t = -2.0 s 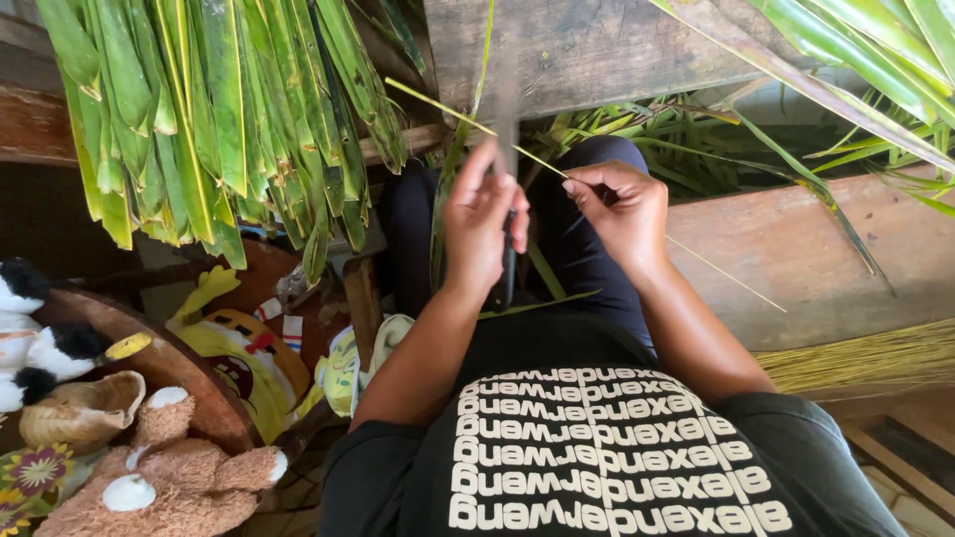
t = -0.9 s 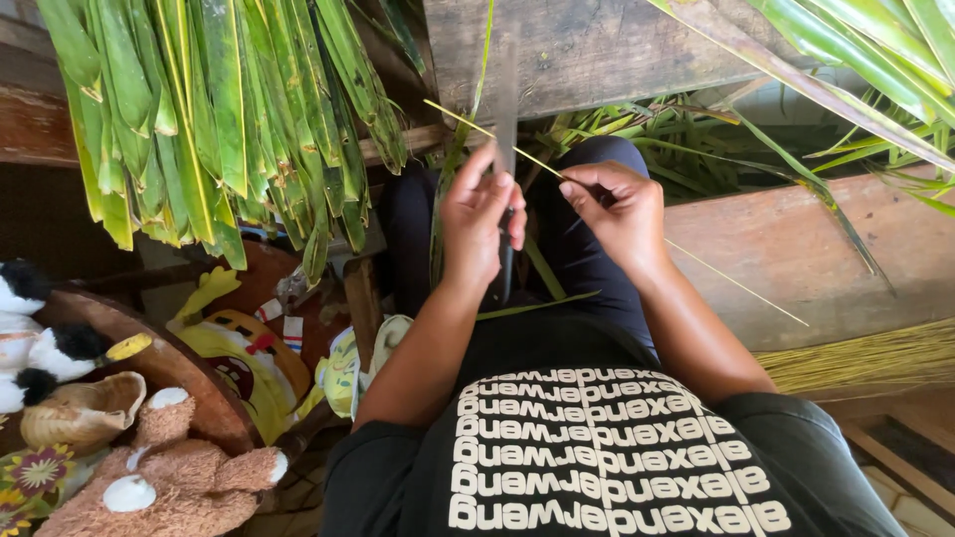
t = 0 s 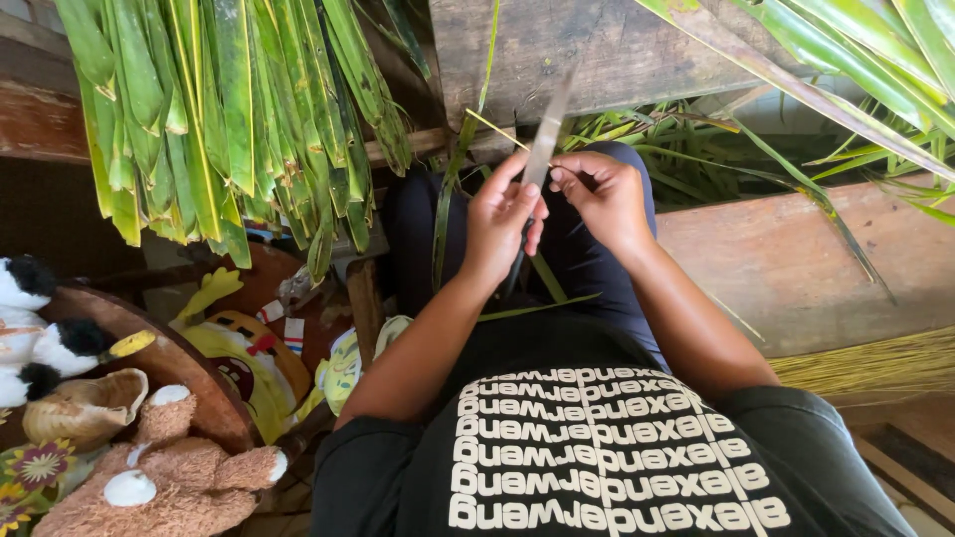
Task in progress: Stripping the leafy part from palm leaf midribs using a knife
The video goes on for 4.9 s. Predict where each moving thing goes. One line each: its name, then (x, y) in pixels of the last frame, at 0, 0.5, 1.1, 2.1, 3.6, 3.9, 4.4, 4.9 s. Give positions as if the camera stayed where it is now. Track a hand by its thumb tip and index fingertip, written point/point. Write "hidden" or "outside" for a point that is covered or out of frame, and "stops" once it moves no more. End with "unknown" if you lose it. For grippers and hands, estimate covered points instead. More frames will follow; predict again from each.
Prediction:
black-handled knife: (534, 179) (541, 186) (545, 183) (499, 164) (522, 176) (545, 184) (553, 195) (524, 179)
thin yellow palm midrib: (615, 215) (597, 190) (599, 195) (597, 200) (562, 181) stops
left hand: (532, 186)/(525, 150) (538, 196)/(531, 155) (542, 193)/(535, 158) (499, 171)/(488, 141) (519, 181)/(513, 146) (540, 197)/(534, 162) (551, 206)/(541, 159) (520, 185)/(511, 149)

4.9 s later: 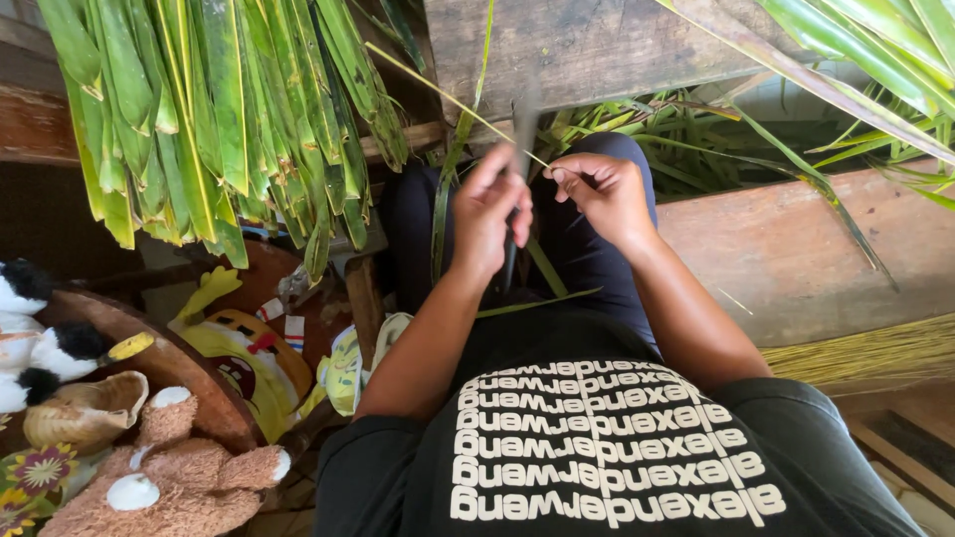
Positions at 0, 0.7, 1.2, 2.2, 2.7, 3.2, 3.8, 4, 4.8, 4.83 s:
black-handled knife: (519, 173) (508, 166) (525, 181) (519, 176) (470, 151) (482, 150) (539, 173) (530, 169) (492, 151) (491, 151)
thin yellow palm midrib: (558, 173) (502, 136) (505, 133) (551, 165) (573, 185) (609, 209) (635, 236) (636, 236) (678, 203) (690, 190)
left hand: (516, 179)/(505, 142) (507, 171)/(492, 131) (524, 184)/(513, 144) (518, 177)/(507, 143) (469, 153)/(452, 120) (482, 151)/(467, 117) (536, 186)/(529, 149) (529, 180)/(519, 142) (492, 160)/(479, 126) (491, 160)/(478, 126)

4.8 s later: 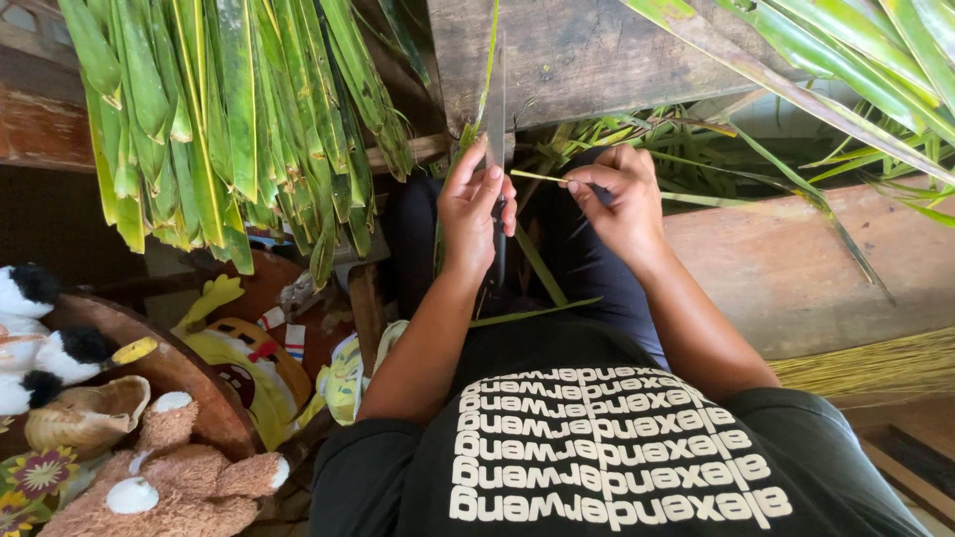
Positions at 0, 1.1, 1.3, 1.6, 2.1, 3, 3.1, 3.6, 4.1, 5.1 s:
black-handled knife: (495, 161) (514, 174) (516, 174) (513, 172) (503, 169) (466, 187) (457, 188) (483, 184) (536, 191) (576, 179)
thin yellow palm midrib: (689, 198) (654, 227) (649, 232) (703, 189) (651, 153) (459, 153) (445, 151) (415, 125) (473, 78) (480, 76)
left hand: (495, 170)/(483, 137) (514, 183)/(507, 151) (515, 184)/(508, 152) (512, 180)/(505, 148) (500, 182)/(497, 147) (462, 205)/(460, 166) (455, 202)/(448, 161) (480, 199)/(471, 166) (536, 198)/(536, 173) (576, 189)/(573, 139)
right hand: (569, 184)/(566, 178) (570, 189)/(567, 187) (575, 192)/(574, 193) (567, 206)/(563, 204) (531, 221)/(539, 216) (489, 243)/(478, 243) (486, 238)/(476, 240) (523, 200)/(511, 182) (558, 181)/(551, 176) (596, 183)/(593, 178)

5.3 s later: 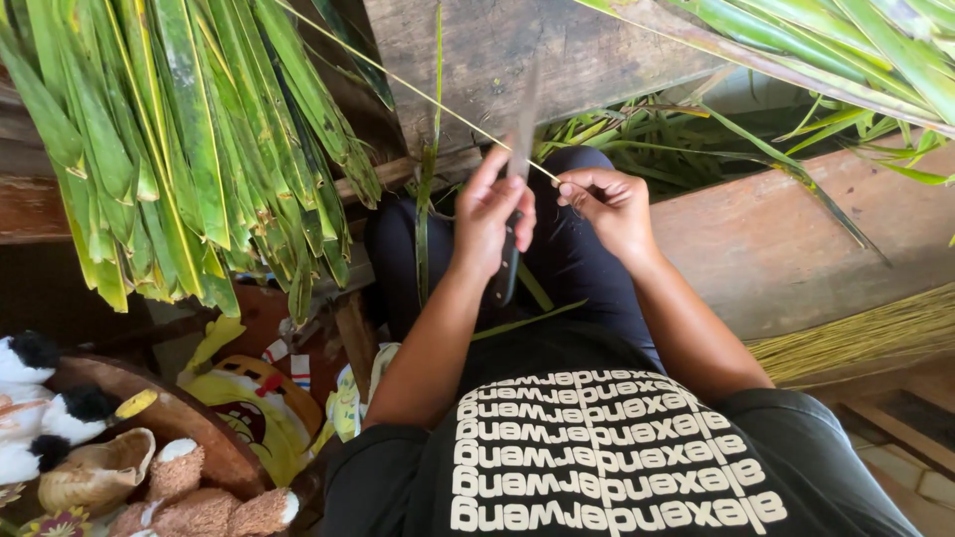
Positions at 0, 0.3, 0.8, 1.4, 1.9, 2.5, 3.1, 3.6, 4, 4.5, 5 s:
black-handled knife: (518, 179) (517, 180) (544, 195) (548, 197) (544, 196) (500, 177) (482, 169) (480, 173) (503, 183) (458, 187) (392, 205)
thin yellow palm midrib: (425, 97) (429, 97) (445, 102) (465, 107) (465, 104) (416, 98) (407, 93) (396, 100) (418, 102) (372, 115) (306, 158)
left hand: (516, 180)/(509, 138) (520, 182)/(508, 137) (547, 202)/(538, 156) (549, 204)/(540, 156) (545, 204)/(538, 157) (499, 180)/(485, 139) (480, 175)/(467, 136) (480, 179)/(463, 141) (501, 189)/(489, 151) (454, 190)/(439, 154) (395, 218)/(367, 180)
right hand: (562, 188)/(558, 183) (557, 189)/(552, 178) (551, 184)/(546, 188) (556, 188)/(550, 196) (553, 188)/(545, 196) (540, 191)/(530, 188) (537, 187)/(526, 189) (537, 194)/(526, 194) (532, 188)/(521, 186) (507, 194)/(496, 197) (433, 202)/(424, 205)

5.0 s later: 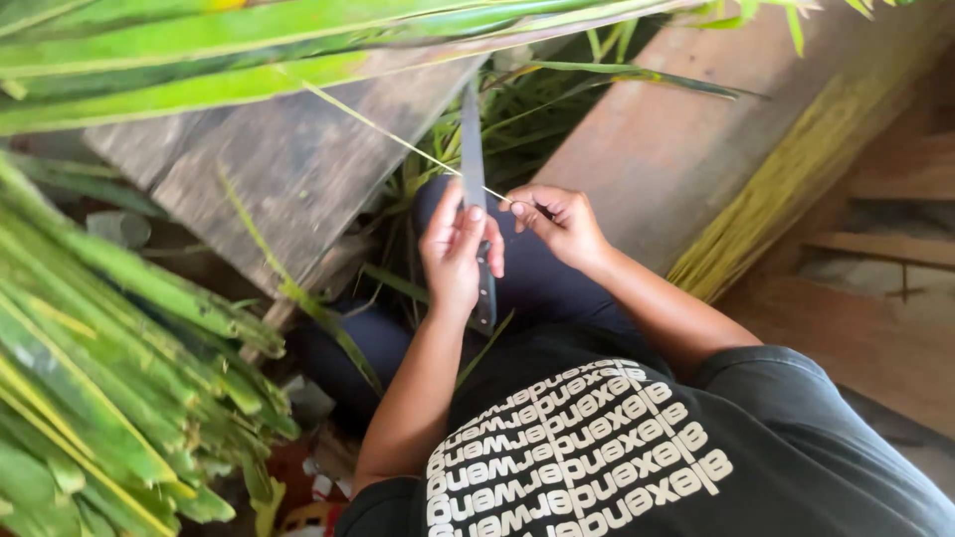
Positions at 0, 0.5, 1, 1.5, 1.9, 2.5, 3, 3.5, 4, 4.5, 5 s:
black-handled knife: (475, 201) (456, 193) (473, 184) (499, 187) (500, 185) (485, 224) (487, 233) (433, 209) (374, 225) (339, 212) (341, 214)
thin yellow palm midrib: (403, 143) (417, 109) (515, 50) (608, 16) hidden hidden hidden hidden hidden hidden hidden
left hand: (475, 214)/(455, 174) (459, 198)/(435, 158) (480, 196)/(459, 151) (509, 203)/(488, 152) (510, 201)/(489, 152) (491, 211)/(482, 208) (432, 229)/(442, 267) (426, 252)/(439, 252) (386, 257)/(389, 246) (363, 251)/(349, 224) (367, 250)/(354, 225)
right hand: (512, 205)/(503, 207) (497, 184)/(486, 188) (522, 98)/(515, 89) (600, 44)/(600, 18) (545, 96)/(519, 101) (477, 180)/(489, 204) (489, 190)/(497, 215) (452, 147)/(451, 180) (355, 225)/(365, 232) (314, 177)/(312, 133) (339, 169)/(345, 115)

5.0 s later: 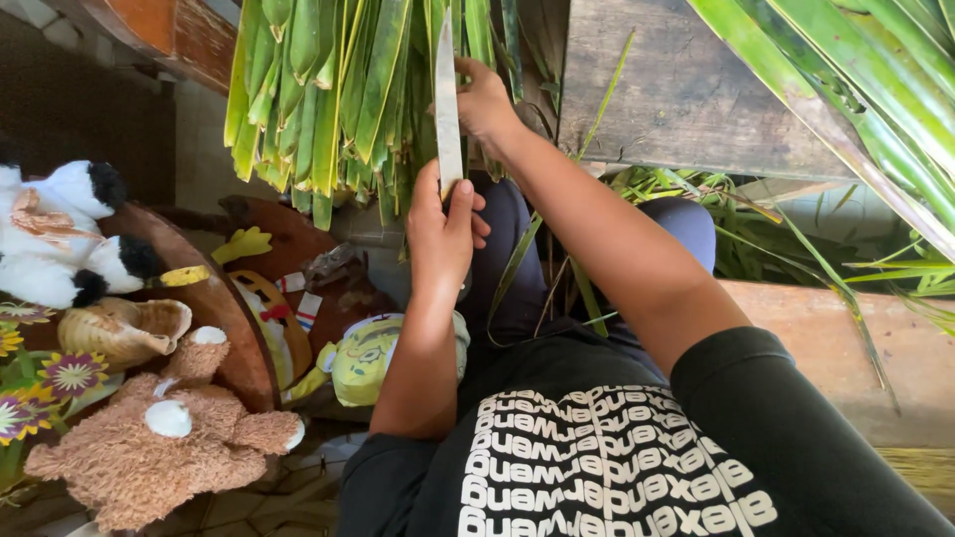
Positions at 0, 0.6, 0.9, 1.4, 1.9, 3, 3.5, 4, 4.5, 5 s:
black-handled knife: (449, 146) (615, 193) (661, 221) (666, 209) (692, 226) (686, 224) (684, 225) (657, 203) (673, 223) (655, 199)
long green palm leaf: hidden (651, 98) (659, 98) (677, 96) (670, 108) (700, 109) (677, 109) (664, 111) (668, 120) (655, 121)
left hand: (465, 187)/(455, 161) (619, 215)/(625, 206) (669, 227)/(666, 213) (668, 215)/(671, 199) (690, 232)/(686, 195) (667, 231)/(691, 206) (677, 234)/(684, 205) (661, 205)/(656, 181) (673, 229)/(674, 196) (656, 201)/(650, 172)
right hand: (437, 111)/(452, 62) (676, 227)/(671, 188) (706, 222)/(697, 201) (700, 222)/(689, 219) (700, 217)/(694, 227) (723, 225)/(710, 240) (706, 222)/(699, 225) (695, 242)/(687, 246) (684, 228)/(680, 217) (690, 253)/(682, 243)

